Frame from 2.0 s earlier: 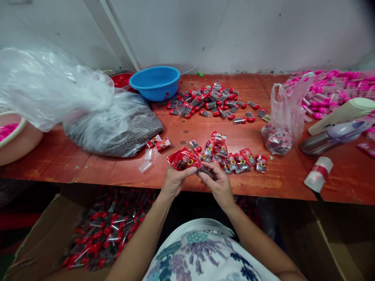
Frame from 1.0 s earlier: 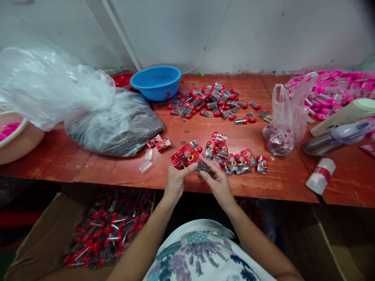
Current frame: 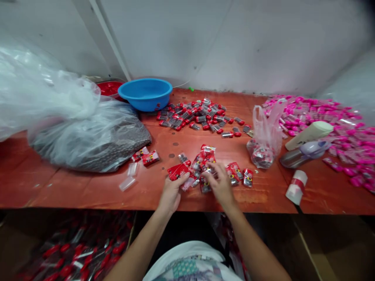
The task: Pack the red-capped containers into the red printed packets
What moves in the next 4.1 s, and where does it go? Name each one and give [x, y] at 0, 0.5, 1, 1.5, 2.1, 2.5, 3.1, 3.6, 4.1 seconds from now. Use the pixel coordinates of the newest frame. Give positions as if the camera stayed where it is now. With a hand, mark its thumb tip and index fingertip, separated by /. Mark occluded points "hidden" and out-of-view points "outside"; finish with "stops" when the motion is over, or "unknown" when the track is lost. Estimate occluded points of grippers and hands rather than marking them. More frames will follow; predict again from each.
stack of red printed packets: [178, 173] [172, 164] [169, 170] [168, 173] [163, 170] [164, 173] [163, 174] [166, 175] [169, 177]
red-capped container: [227, 134] [227, 134] [216, 141] [197, 152] [184, 175] [189, 177] stops
red printed packet: hidden hidden hidden hidden hidden [175, 172] [175, 169] [177, 172] [183, 175]
left hand: [190, 174]/[187, 169] [183, 162]/[180, 161] [175, 166]/[173, 166] [172, 168]/[170, 168] [175, 167]/[172, 167] [183, 178]/[177, 167] [183, 178]/[177, 169] [186, 179]/[180, 173] [190, 184]/[187, 174]
right hand: [203, 173]/[205, 163] [219, 135]/[219, 135] unknown

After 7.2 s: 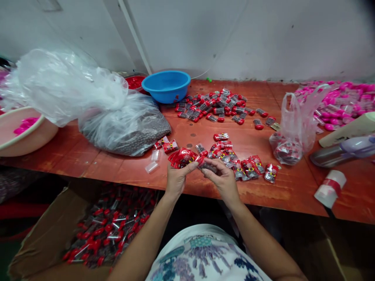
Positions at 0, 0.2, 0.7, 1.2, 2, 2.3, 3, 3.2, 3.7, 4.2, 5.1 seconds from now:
stack of red printed packets: [179, 158] [180, 159] [187, 161] [189, 161] [185, 157] [183, 159] [184, 166] [182, 166] [181, 164] [180, 163] [184, 163]
red-capped container: [258, 124] [258, 124] [258, 124] [258, 124] [255, 124] [245, 126] [209, 167] [208, 167] [207, 167] stops
red printed packet: [189, 157] [189, 157] [195, 158] [200, 161] hidden hidden hidden hidden hidden hidden hidden
left hand: [199, 162]/[192, 154] [200, 163]/[189, 151] [204, 166]/[199, 161] [207, 168]/[204, 161] [194, 157]/[190, 156] [190, 155]/[187, 155] [193, 161]/[189, 161] [194, 163]/[189, 163] [195, 164]/[191, 162] [198, 168]/[192, 162] [200, 169]/[195, 166]
right hand: [204, 171]/[203, 160] [205, 172]/[203, 161] [206, 171]/[206, 161] [207, 172]/[206, 159] [252, 126]/[256, 122] [242, 130]/[241, 124] [208, 167]/[214, 163] [209, 167]/[215, 163] [210, 168]/[217, 164] [204, 172]/[207, 165] [203, 174]/[203, 165]

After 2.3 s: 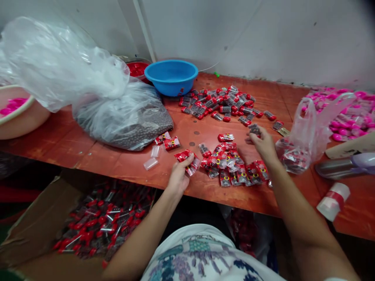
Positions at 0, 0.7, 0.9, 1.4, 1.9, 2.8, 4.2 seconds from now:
stack of red printed packets: [187, 159] [188, 168] [187, 169] [186, 167] [185, 166] [189, 166] [191, 169]
red-capped container: [254, 130] [218, 177] [217, 178] [215, 177] [216, 179] [215, 179] [215, 185]
red printed packet: hidden hidden hidden hidden [196, 163] [198, 165] [202, 167]
left hand: [194, 156]/[191, 155] [199, 163]/[194, 163] [200, 167]/[194, 166] [201, 168]/[196, 166] [205, 173]/[198, 165] [207, 174]/[202, 170] [211, 179]/[209, 168]
right hand: [251, 133]/[250, 127] [215, 173]/[222, 168] [216, 173]/[222, 168] [217, 174]/[224, 169] [210, 177]/[213, 169] [209, 179]/[209, 169] [213, 184]/[214, 179]

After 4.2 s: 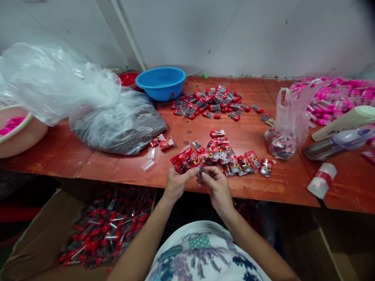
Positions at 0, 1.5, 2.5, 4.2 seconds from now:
stack of red printed packets: [181, 162] [191, 159] [183, 144] [183, 158]
red-capped container: [200, 169] [222, 155] hidden hidden
red-capped container: [234, 116] [234, 116] [231, 117] [202, 161]
red printed packet: [192, 159] [218, 151] hidden hidden
left hand: [200, 168]/[198, 159] [200, 162]/[200, 156] [192, 142]/[188, 142] [193, 155]/[190, 153]
right hand: [203, 174]/[205, 170] [223, 158]/[224, 147] [232, 120]/[232, 119] [204, 169]/[201, 161]

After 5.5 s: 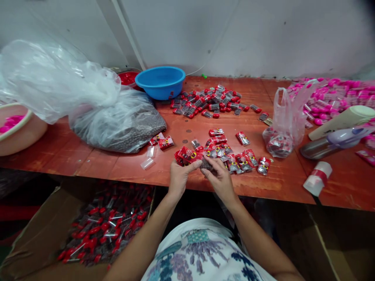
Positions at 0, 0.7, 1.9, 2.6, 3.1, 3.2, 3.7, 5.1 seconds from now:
stack of red printed packets: [183, 157] [187, 157] [175, 142] [175, 147] [178, 152] stops
red-capped container: [207, 114] [207, 114] [205, 112] [201, 142] [201, 155] [202, 156] [200, 156] [200, 162]
left hand: [201, 163]/[197, 158] [206, 165]/[202, 159] [184, 141]/[180, 142] [181, 145]/[178, 144] [188, 149]/[185, 149] [187, 149]/[183, 149] [186, 149]/[182, 149] [196, 157]/[189, 148]
right hand: [205, 170]/[204, 157] [202, 173]/[202, 158] [204, 115]/[203, 112] [201, 144]/[199, 143] [203, 162]/[201, 154] [202, 163]/[200, 155] [201, 164]/[199, 154] [201, 167]/[198, 160]

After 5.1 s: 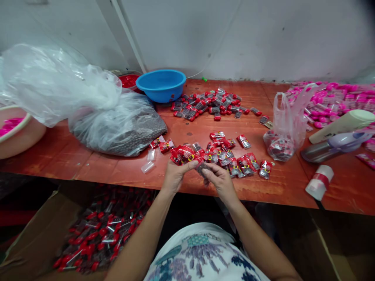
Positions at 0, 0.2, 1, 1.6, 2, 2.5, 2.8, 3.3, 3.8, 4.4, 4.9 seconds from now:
stack of red printed packets: [180, 155] [180, 155] [182, 159] [180, 161] [188, 158] [183, 150] [176, 148] [178, 151] [184, 156] stops
red-capped container: [202, 166] [203, 166] [204, 169] [202, 167] [217, 155] [198, 147] hidden hidden hidden hidden hidden
red-capped container: [217, 116] [217, 116] [217, 116] [217, 116] [217, 116] [217, 116] [215, 116] [213, 128] [205, 157] [206, 160] [206, 162]
red printed packet: [190, 155] [189, 155] [193, 159] [194, 162] [214, 152] [195, 145] hidden hidden hidden hidden hidden
left hand: [199, 162]/[191, 152] [199, 162]/[191, 157] [200, 166]/[193, 154] [199, 166]/[192, 155] [197, 159]/[197, 153] [195, 151]/[192, 148] [183, 146]/[180, 147] [183, 149]/[181, 149] [191, 151]/[189, 152] [192, 153]/[189, 153] [200, 161]/[194, 156]
right hand: [204, 171]/[200, 164] [203, 173]/[200, 163] [207, 173]/[203, 166] [204, 174]/[203, 160] [221, 162]/[220, 152] [197, 151]/[192, 143] [214, 120]/[208, 116] [213, 128]/[211, 126] [204, 161]/[200, 153] [204, 165]/[201, 156] [203, 167]/[205, 162]

